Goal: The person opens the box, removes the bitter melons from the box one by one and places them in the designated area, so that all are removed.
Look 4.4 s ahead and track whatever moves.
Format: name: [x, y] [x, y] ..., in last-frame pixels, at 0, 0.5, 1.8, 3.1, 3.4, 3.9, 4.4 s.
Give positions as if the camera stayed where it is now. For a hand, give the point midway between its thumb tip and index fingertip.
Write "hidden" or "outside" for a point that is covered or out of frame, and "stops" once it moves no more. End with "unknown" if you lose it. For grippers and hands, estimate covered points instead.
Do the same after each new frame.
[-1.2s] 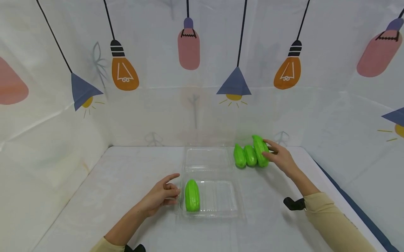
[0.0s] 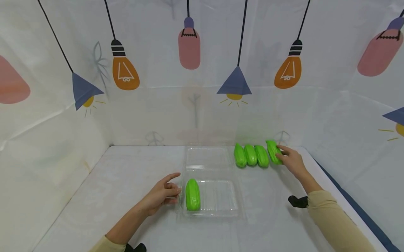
right hand: [280, 151] [279, 153] [280, 150] [239, 156] [231, 160] [217, 173] [208, 182]

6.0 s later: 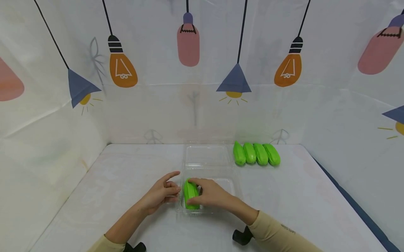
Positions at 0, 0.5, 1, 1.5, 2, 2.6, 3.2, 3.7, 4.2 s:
green bitter melon: [191, 194] [194, 193] [196, 190] [201, 185] [210, 176] [225, 165] [241, 155] [250, 152] [260, 150]
right hand: [186, 194] [190, 191] [194, 189] [200, 184] [210, 176] [226, 164] [243, 154] [253, 150] [263, 146]

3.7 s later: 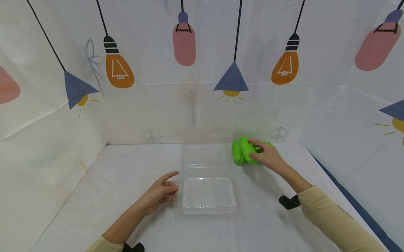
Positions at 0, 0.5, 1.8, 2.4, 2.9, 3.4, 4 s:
green bitter melon: [248, 150] [258, 148] [278, 142] [281, 146] [281, 150] stops
right hand: [251, 148] [261, 145] [282, 139] [286, 144] [286, 147] stops

